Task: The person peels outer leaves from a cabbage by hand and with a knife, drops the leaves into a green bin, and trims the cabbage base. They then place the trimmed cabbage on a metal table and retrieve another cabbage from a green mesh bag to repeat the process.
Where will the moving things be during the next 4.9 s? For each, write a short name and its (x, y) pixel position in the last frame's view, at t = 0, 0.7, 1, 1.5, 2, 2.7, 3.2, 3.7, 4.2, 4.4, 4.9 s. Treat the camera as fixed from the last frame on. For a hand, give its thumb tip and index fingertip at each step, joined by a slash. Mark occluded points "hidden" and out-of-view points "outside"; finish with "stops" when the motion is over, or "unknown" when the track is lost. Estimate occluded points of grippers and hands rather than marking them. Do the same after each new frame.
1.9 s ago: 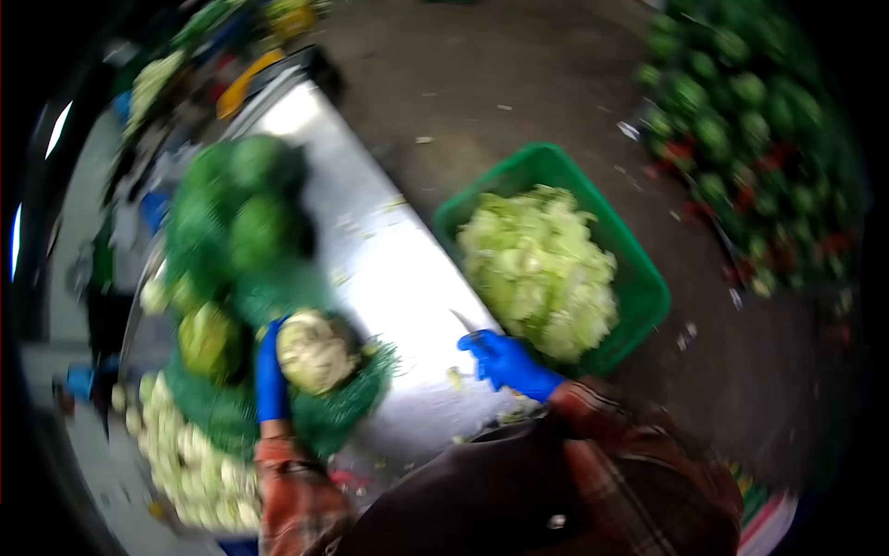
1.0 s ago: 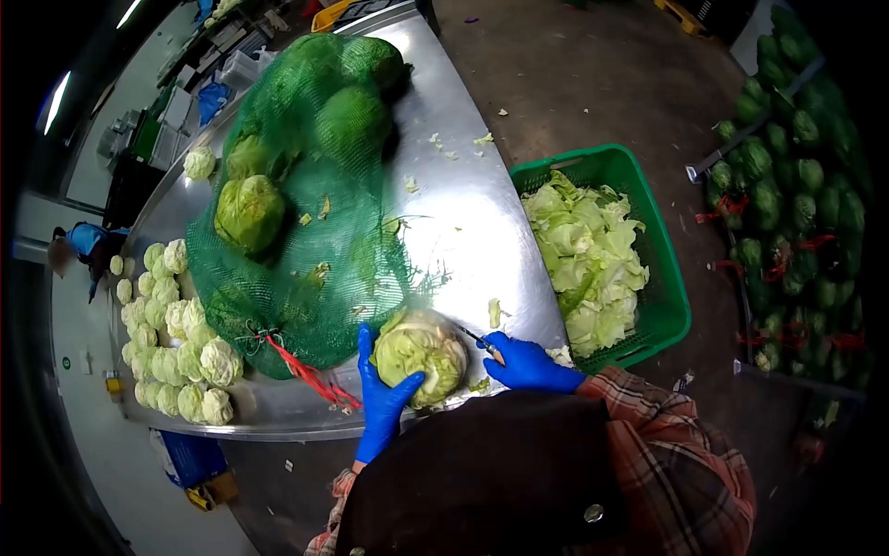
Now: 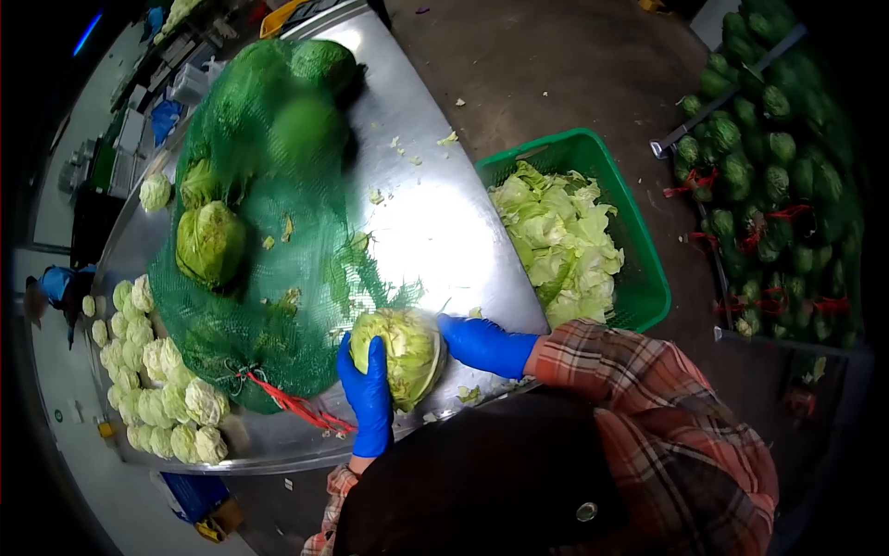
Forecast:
pale cabbage head: (397, 356) (452, 333) (457, 326) (453, 303) (460, 293) (463, 314) (461, 301) (458, 319) (439, 343) (443, 335) (445, 335)
small knife: (448, 328) (476, 274) (485, 263) (465, 291) (451, 251) (467, 228) (479, 286) (477, 258) (483, 253) (463, 331) (478, 276)
left hand: (387, 348)/(355, 333) (456, 340)/(399, 294) (463, 344)/(400, 280) (458, 307)/(410, 268) (464, 287)/(433, 264) (469, 331)/(413, 287) (464, 316)/(420, 283) (458, 347)/(404, 307) (447, 367)/(378, 318) (450, 353)/(394, 318) (459, 359)/(392, 328)
right hand: (450, 340)/(441, 329) (496, 312)/(483, 282) (499, 295)/(481, 280) (480, 306)/(488, 250) (473, 266)/(479, 249) (482, 251)/(483, 245) (492, 307)/(503, 262) (475, 272)/(495, 253) (496, 282)/(500, 245) (485, 350)/(493, 294) (484, 293)/(489, 267)

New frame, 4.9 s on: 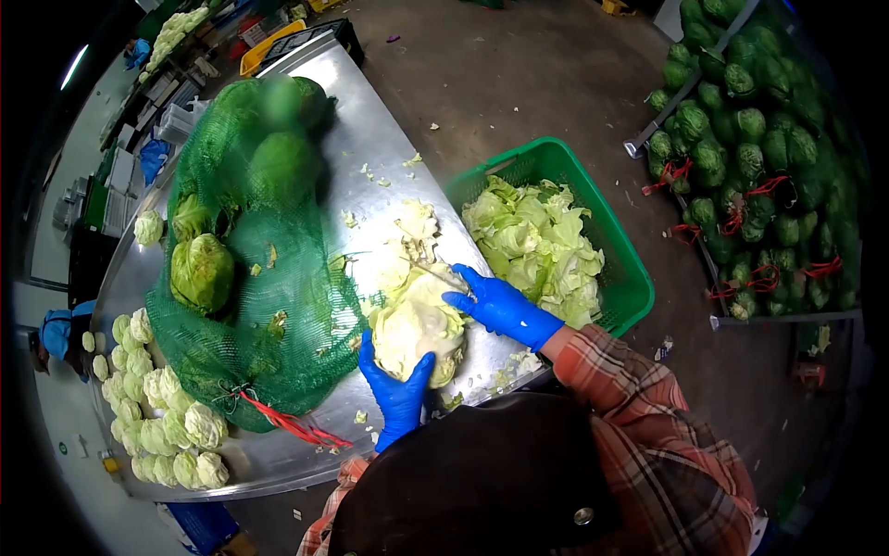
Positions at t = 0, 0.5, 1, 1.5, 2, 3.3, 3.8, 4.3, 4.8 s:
pale cabbage head: (418, 338) (416, 340) (427, 334) (439, 338) (438, 322) (434, 333) (411, 333) (406, 324) (427, 341)
small knife: (444, 279) (450, 313) (442, 315) (466, 282) (442, 247) (466, 257) (484, 277) (413, 286) (418, 264)
left hand: (433, 359)/(369, 335) (415, 384)/(378, 355) (444, 356)/(385, 300) (453, 367)/(388, 324) (452, 347)/(402, 290) (443, 354)/(381, 310) (435, 353)/(362, 318) (439, 346)/(373, 306) (453, 370)/(386, 321)
right hand: (450, 294)/(456, 271) (446, 327)/(443, 286) (455, 329)/(458, 285) (465, 296)/(460, 304) (451, 271)/(456, 252) (469, 283)/(481, 261) (482, 304)/(494, 286) (424, 297)/(420, 272) (429, 289)/(438, 260)

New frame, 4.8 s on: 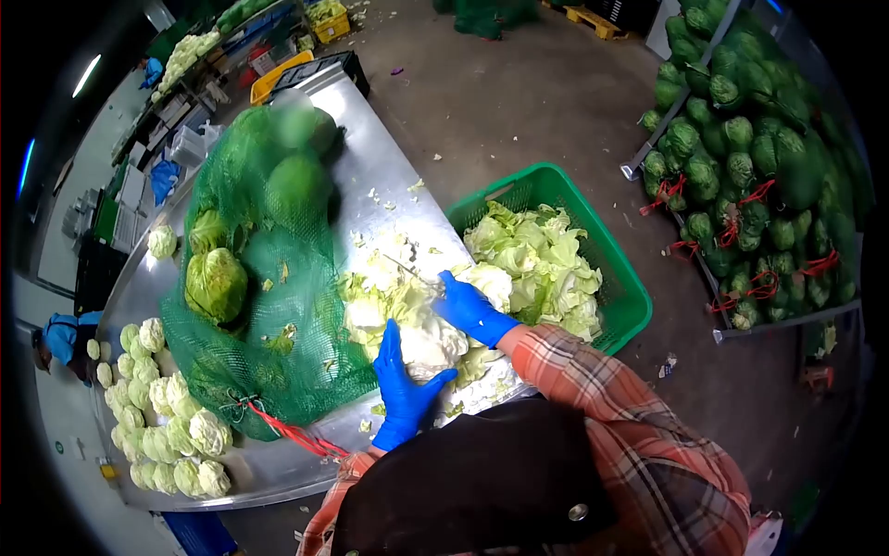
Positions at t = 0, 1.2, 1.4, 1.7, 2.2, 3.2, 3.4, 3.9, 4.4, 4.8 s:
pale cabbage head: (429, 346) (404, 351) (407, 351) (413, 350) (421, 349) (429, 345) (419, 360) (431, 345) (397, 362) (385, 362)
small knife: (421, 278) (417, 309) (416, 315) (414, 289) (423, 281) (433, 275) (438, 265) (466, 272) (398, 300) (465, 378)
left hand: (453, 375)/(391, 326) (362, 356)/(388, 341) (368, 355)/(388, 344) (378, 360)/(376, 340) (393, 359)/(385, 345) (431, 359)/(380, 339) (406, 375)/(370, 347) (383, 379)/(378, 339) (336, 355)/(381, 334) (332, 373)/(364, 341)
right hand: (431, 301)/(439, 275) (470, 273)/(473, 239) (431, 335)/(419, 315) (431, 321)/(422, 300) (436, 322)/(435, 287) (440, 308)/(440, 290) (442, 314)/(443, 279) (459, 330)/(447, 299) (415, 354)/(406, 312) (419, 347)/(415, 351)

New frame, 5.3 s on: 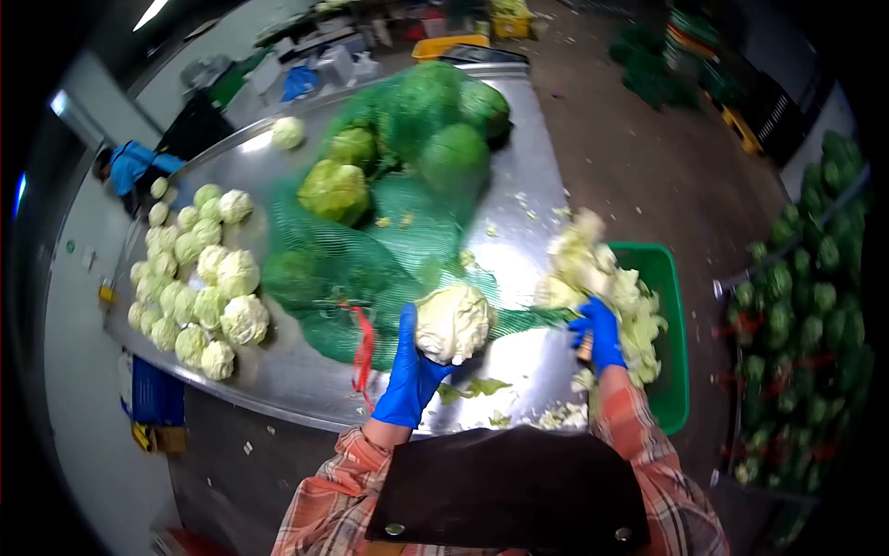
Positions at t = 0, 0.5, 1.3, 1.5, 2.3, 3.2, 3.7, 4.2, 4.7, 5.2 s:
pale cabbage head: (451, 324) (231, 283) (237, 275) stops
green cabbage head: (333, 193) (333, 193) hidden hidden (460, 370) (490, 359) (490, 353) (497, 345) (505, 346) (510, 324)
small knife: (567, 314) (637, 330) hidden hidden (545, 344) (543, 335) (564, 378) (556, 367) (538, 351) hidden
pile of pale cabbage trimmings: (583, 267) (620, 325) stops
left hand: (403, 306)/(440, 301) (202, 305)/(216, 283) unknown
right hand: (594, 303)/(582, 310) (629, 325)/(612, 331) unknown

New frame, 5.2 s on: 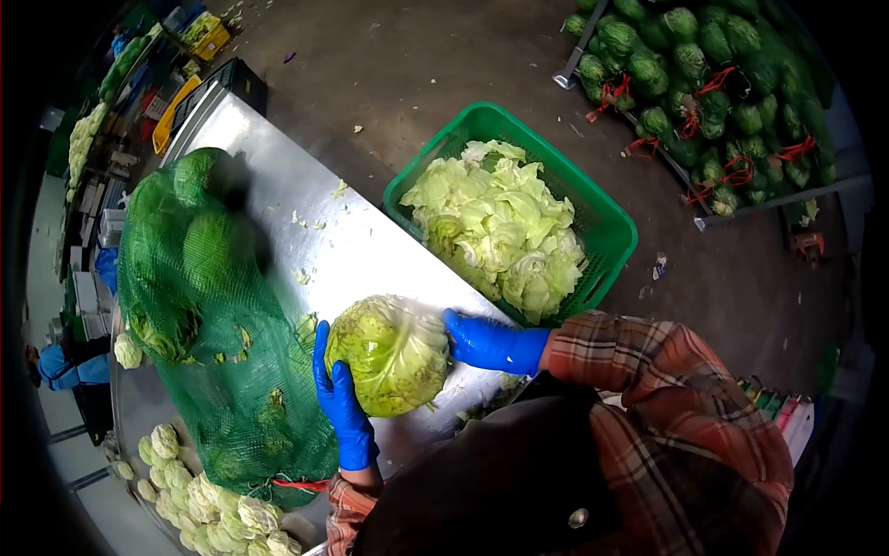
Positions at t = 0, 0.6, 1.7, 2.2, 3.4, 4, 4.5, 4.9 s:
green cabbage head: (388, 354) (390, 360) (399, 419) (398, 425) (396, 343) (418, 408) (397, 376) (403, 372)
small knife: hidden hidden (443, 392) hidden hidden (402, 294) (460, 246) (380, 295)
cut cabbage base slice: hidden hidden hidden (433, 321) (433, 321) (433, 321) (414, 268) (397, 274)
large green cabbage leaf: hidden hidden hidden hidden (368, 291) (367, 300) (397, 277) (383, 253)
left hand: (343, 361)/(323, 330) (343, 366)/(332, 329) (394, 434)/(331, 414) (379, 469)/(348, 432) (371, 357)/(328, 339) (402, 412)/(340, 383) (343, 379)/(326, 363) (350, 384)/(337, 367)
right hand: (440, 324)/(431, 338) (446, 339)/(435, 334) (459, 401)/(416, 362) (442, 382)/(429, 357) (419, 330)/(411, 267) (401, 310)/(401, 283) (455, 285)/(448, 257) (407, 318)/(406, 303)

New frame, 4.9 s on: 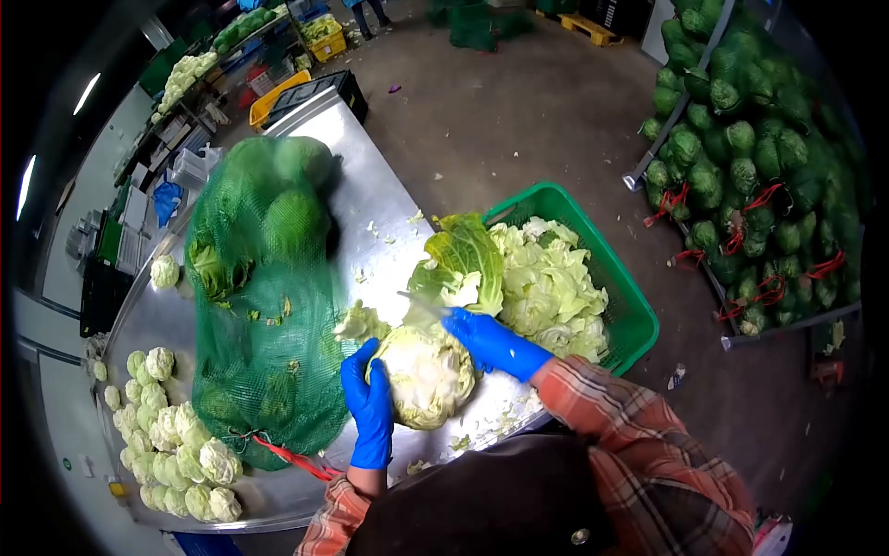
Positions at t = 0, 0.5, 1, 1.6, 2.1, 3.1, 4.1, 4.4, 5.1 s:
green cabbage head: (422, 374) (413, 385) (420, 374) (423, 407) (429, 382) (449, 352) (428, 368) (435, 374) (419, 405)
small knife: (428, 304) (449, 345) (425, 320) (461, 338) (426, 317) (444, 316) (457, 345) (472, 321) hidden
left hand: (375, 367)/(369, 350) (387, 402)/(346, 379) (414, 376)/(371, 352) (409, 426)/(369, 388) (432, 403)/(364, 363) (466, 372)/(400, 332) (459, 383)/(386, 344) (460, 389)/(390, 350) (425, 420)/(361, 384)
right hand: (443, 328)/(445, 320) (447, 362)/(442, 330) (439, 335)/(442, 325) (456, 366)/(446, 354) (441, 350)/(429, 323) (464, 329)/(466, 297) (470, 358)/(476, 321) (472, 344)/(485, 325) (479, 332)/(483, 298)

